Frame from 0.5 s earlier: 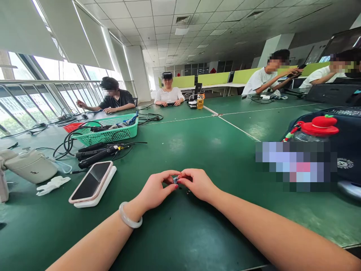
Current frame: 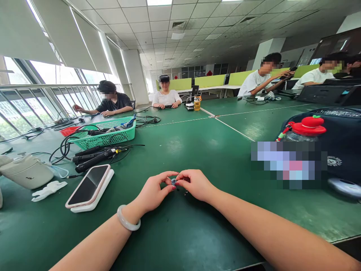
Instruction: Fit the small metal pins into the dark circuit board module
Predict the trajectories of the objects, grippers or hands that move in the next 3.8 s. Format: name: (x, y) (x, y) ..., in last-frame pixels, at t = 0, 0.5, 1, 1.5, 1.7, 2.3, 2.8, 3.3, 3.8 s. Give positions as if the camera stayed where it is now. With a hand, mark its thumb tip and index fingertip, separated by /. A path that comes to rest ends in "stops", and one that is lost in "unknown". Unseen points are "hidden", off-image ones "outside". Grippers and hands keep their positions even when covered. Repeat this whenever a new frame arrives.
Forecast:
small dark circuit board module: (174, 182) (174, 183) (174, 183) (175, 185) (175, 183) (173, 187) (165, 185) (169, 182) (171, 180)
tiny black component: (178, 190) (178, 190) (178, 190) (178, 190) (178, 190) (178, 190) (178, 190) (177, 185) (176, 180)
left hand: (174, 186)/(178, 175) (174, 187)/(179, 176) (174, 187)/(178, 177) (174, 189)/(179, 178) (174, 188)/(179, 177) (174, 192)/(180, 177) (165, 188)/(174, 181) (172, 185)/(176, 179) (173, 185)/(173, 178)
right hand: (177, 183)/(176, 185) (178, 182)/(176, 185) (176, 184)/(177, 187) (179, 184)/(178, 187) (178, 184)/(177, 186) (176, 188)/(176, 191) (185, 180)/(183, 182) (180, 190)/(179, 189) (178, 182)/(176, 185)

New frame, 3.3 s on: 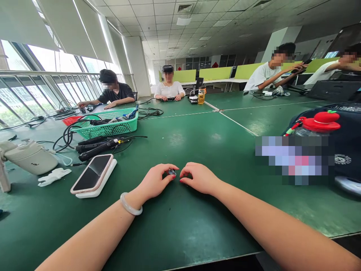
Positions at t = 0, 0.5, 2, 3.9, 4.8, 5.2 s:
small dark circuit board module: (171, 172) (173, 170) (169, 165) (172, 170) stops
left hand: (174, 174)/(178, 169) (175, 175)/(176, 168) (172, 166)/(171, 163) (176, 173)/(174, 169) stops
right hand: (181, 180)/(181, 179) (181, 172)/(178, 175) (187, 188)/(183, 184) (195, 194)/(192, 187) (186, 181)/(183, 184) (187, 184)/(187, 183)

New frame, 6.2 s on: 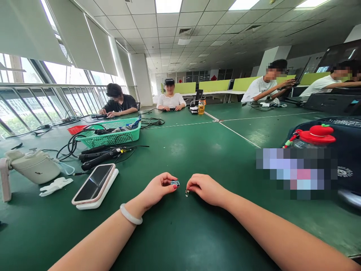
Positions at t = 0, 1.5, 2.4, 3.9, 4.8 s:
small metal pin: (187, 190) hidden hidden hidden (257, 159)

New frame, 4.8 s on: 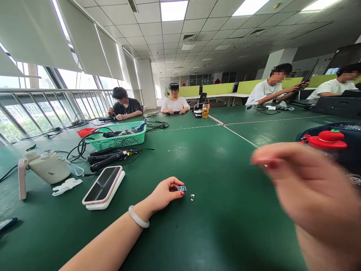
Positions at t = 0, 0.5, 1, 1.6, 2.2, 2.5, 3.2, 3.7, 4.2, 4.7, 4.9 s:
small metal pin: (265, 166) (181, 190) hidden hidden hidden hidden hidden hidden hidden hidden hidden
right hand: (235, 168)/(231, 168) (184, 188)/(182, 191) (183, 189)/(182, 192) (184, 190)/(183, 192) (183, 190)/(183, 191) (183, 190)/(183, 191) (196, 185)/(197, 193) (197, 183)/(196, 189) (194, 183)/(187, 190) (195, 186)/(189, 186) (195, 194)/(191, 190)

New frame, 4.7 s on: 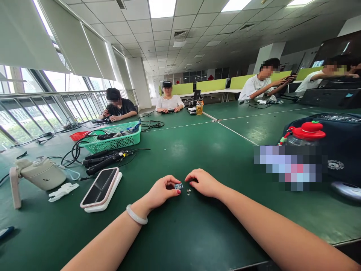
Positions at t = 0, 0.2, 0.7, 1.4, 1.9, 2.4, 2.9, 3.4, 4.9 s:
right hand: (191, 183)/(185, 183) (191, 190)/(187, 187) (189, 191)/(189, 193) (191, 189)/(190, 193) (189, 187)/(189, 191) (181, 188)/(180, 190) (192, 198)/(190, 193) (189, 191)/(190, 194) (189, 186)/(189, 190)

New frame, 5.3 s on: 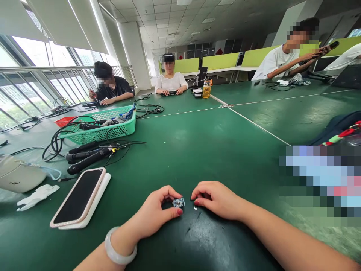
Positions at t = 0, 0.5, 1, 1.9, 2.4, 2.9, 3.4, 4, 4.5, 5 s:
small dark circuit board module: (178, 202) (180, 204) (180, 205) (181, 204) (180, 206) (180, 206) (180, 203) (163, 189) (143, 183) (128, 179)
small silver-white metal pin: (196, 208) hidden hidden (194, 201) (183, 205) hidden hidden hidden hidden hidden
left hand: (182, 212)/(181, 202) (185, 213)/(182, 201) (184, 213)/(182, 202) (184, 213)/(182, 201) (185, 215)/(184, 204) (186, 215)/(184, 204) (183, 208)/(187, 198) (167, 194)/(172, 182) (127, 180)/(127, 175) (125, 177)/(128, 173)
right hand: (195, 201)/(193, 203) (196, 204)/(198, 208) (193, 199)/(194, 203) (199, 197)/(200, 203) (188, 204)/(186, 208) (187, 203)/(185, 206) (184, 207)/(186, 203) (182, 209)/(187, 209) (193, 200)/(194, 205) (193, 201)/(192, 204)

